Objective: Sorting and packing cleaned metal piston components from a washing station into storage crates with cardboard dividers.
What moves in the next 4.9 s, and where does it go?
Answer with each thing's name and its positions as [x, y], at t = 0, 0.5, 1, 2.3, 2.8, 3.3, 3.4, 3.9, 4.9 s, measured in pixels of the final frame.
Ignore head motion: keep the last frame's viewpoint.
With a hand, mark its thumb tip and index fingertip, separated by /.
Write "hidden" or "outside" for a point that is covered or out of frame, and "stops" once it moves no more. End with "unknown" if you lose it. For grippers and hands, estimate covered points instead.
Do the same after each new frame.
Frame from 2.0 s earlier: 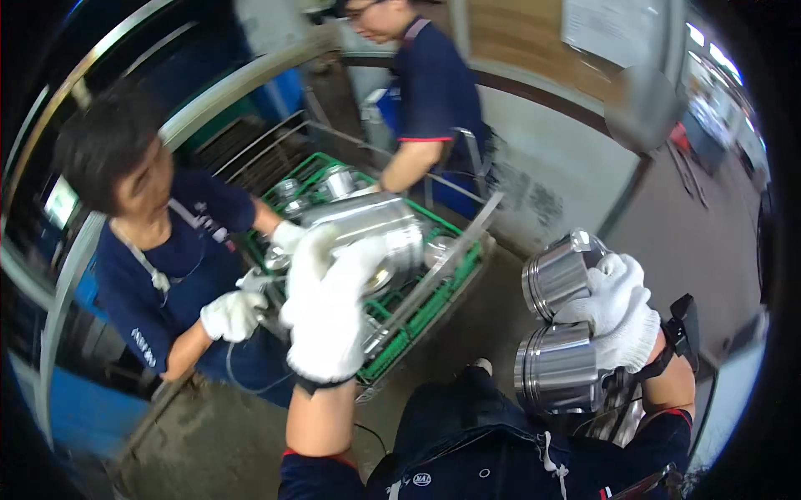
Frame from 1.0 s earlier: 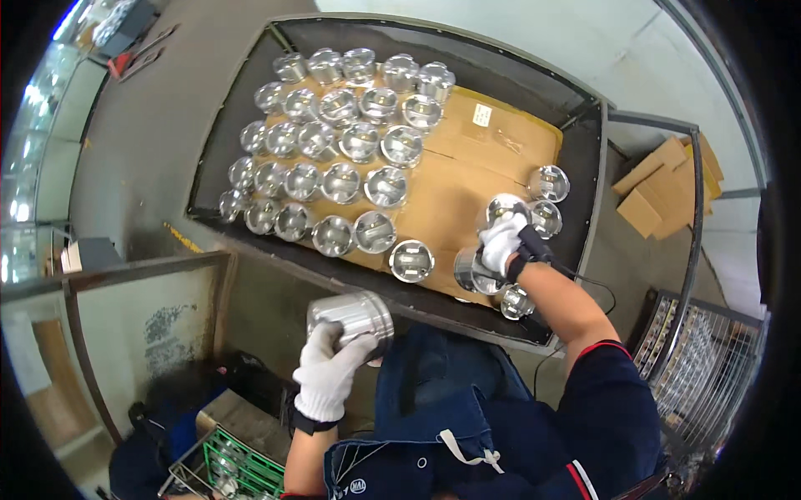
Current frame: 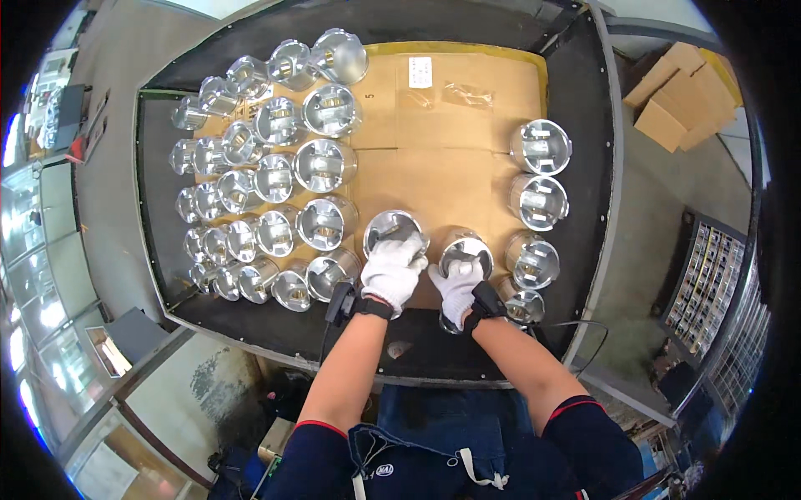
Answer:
silver metal piston: [396, 237] [391, 236] [391, 236] [398, 212] hidden hidden hidden hidden hidden
pair of silver pistons: [463, 278] [464, 280] [462, 279] [482, 285] stops
pair of silver pistons: hidden hidden hidden hidden hidden outside outside [316, 499] [308, 491]
left hand: [424, 261]/[416, 243] [409, 304]/[393, 286] [392, 306]/[389, 288] [384, 411]/[376, 397] [345, 462]/[338, 449] outside outside [335, 498]/[340, 498] outside/[333, 499]
right hand: [443, 288]/[435, 266] [452, 290]/[454, 276] [452, 291]/[456, 279] [401, 222]/[422, 215] [235, 412]/[205, 388] outside outside [322, 493]/[314, 487] [311, 489]/[310, 488]

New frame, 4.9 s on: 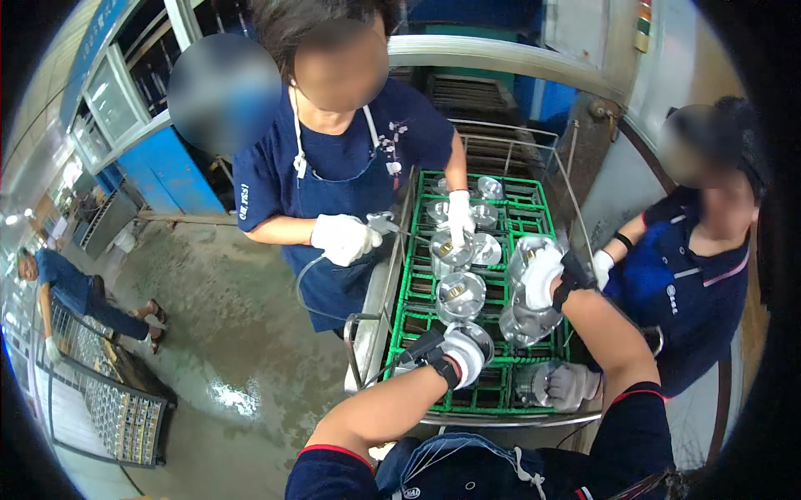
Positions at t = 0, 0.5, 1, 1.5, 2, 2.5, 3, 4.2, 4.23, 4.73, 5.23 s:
silver metal piston: [468, 345] [489, 331] outside outside outside outside outside hidden hidden hidden hidden
pair of silver pistons: [532, 290] [572, 476] outside outside outside outside outside hidden hidden hidden hidden
silver metal piston: hidden hidden hidden hidden hidden hidden hidden [379, 394] [379, 394] [398, 386] [400, 383]
pair of silver pistons: hidden hidden hidden hidden hidden hidden hidden [490, 381] [490, 381] [497, 346] [487, 333]
left hand: [476, 358]/[473, 359] [515, 388]/[507, 375] outside outside outside outside outside [437, 453]/[455, 430] [432, 442]/[447, 420] [422, 411]/[403, 400] [426, 403]/[409, 387]
right hand: [528, 283]/[530, 278] [583, 461]/[603, 439] outside outside outside outside outside [549, 493]/[605, 469] [549, 477]/[600, 448] [511, 367]/[514, 359] [458, 352]/[481, 333]

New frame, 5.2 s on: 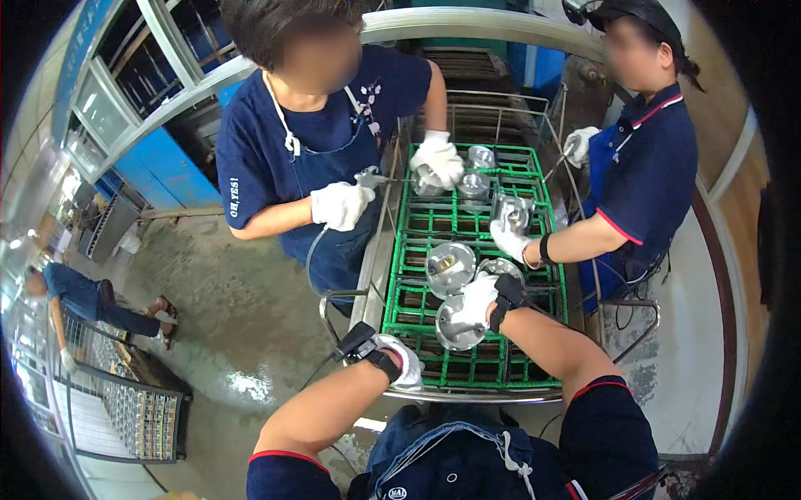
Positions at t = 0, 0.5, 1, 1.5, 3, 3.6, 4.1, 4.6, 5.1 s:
silver metal piston: [396, 356] [418, 353] [445, 417] outside outside outside stops
pair of silver pistons: [478, 302] [496, 312] outside outside outside outside hidden hidden hidden
pair of silver pistons: hidden hidden hidden hidden hidden hidden hidden [458, 291] [479, 261]
left hand: [421, 375]/[405, 360] [433, 358]/[439, 352] [414, 407]/[441, 345] outside/[466, 492] outside outside outside [420, 381]/[427, 351] [351, 279]/[343, 268]
right hand: [451, 323]/[474, 303] [484, 321]/[505, 307] outside outside outside outside outside [505, 393]/[555, 352] [440, 261]/[468, 251]

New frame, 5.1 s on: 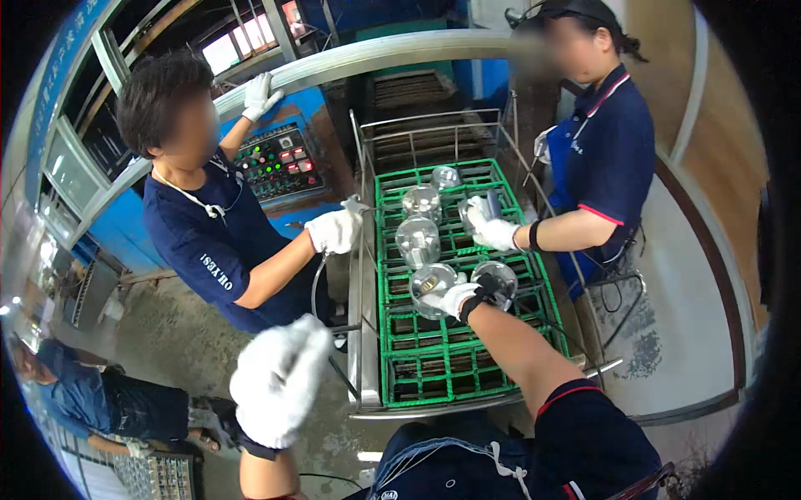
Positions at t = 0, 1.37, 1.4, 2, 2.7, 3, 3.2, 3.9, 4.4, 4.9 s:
silver metal piston: [418, 239] [395, 250] [379, 241] outside hidden hidden hidden hidden outside outside
pair of silver pistons: [463, 287] [563, 443] [565, 466] outside hidden hidden hidden hidden hidden hidden
left hand: [333, 344]/[322, 334] [396, 232]/[406, 236] [385, 231]/[398, 232] outside unknown
right hand: [424, 296]/[450, 279] [543, 447]/[582, 407] [542, 470]/[584, 433] outside unknown

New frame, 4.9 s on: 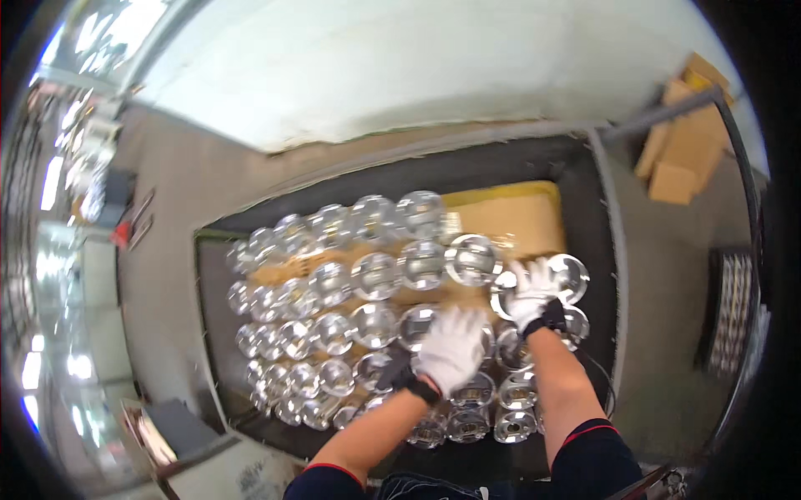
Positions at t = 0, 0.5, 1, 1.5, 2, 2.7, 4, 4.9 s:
left hand: [477, 345]/[478, 313] outside/[324, 491] outside outside outside outside outside [702, 447]/[712, 423]
right hand: [511, 294]/[515, 264] [468, 362]/[462, 336] outside unknown

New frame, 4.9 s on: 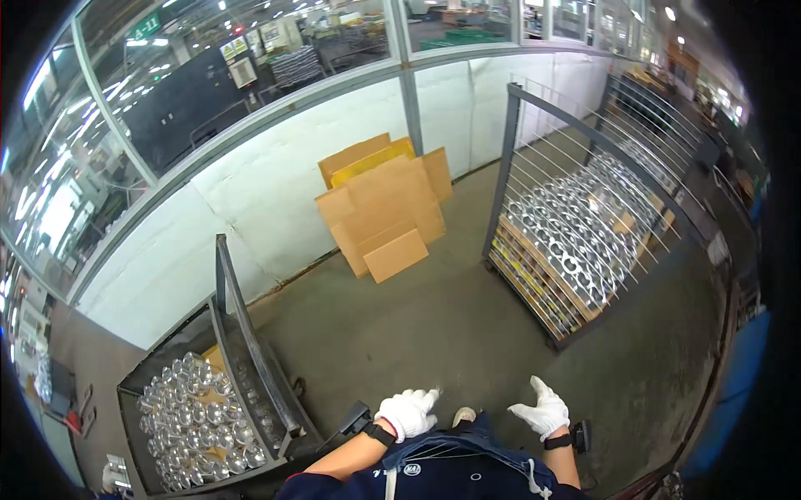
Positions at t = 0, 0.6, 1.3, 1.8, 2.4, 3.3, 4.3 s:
stack of cardboard sheets: [382, 215] [382, 215] [382, 215] [383, 215] [386, 209] [379, 194] [379, 192]
left hand: [434, 419]/[433, 394] [390, 313]/[371, 305] [369, 277]/[349, 289] [379, 251]/[366, 271] [386, 241]/[376, 260] [391, 228]/[381, 245] [386, 223]/[379, 236]
right hand: [513, 409]/[539, 377] [445, 293]/[451, 261] [402, 211]/[399, 197] [396, 214]/[394, 214] [409, 211]/[411, 212] [410, 183]/[409, 178] [415, 169]/[415, 163]

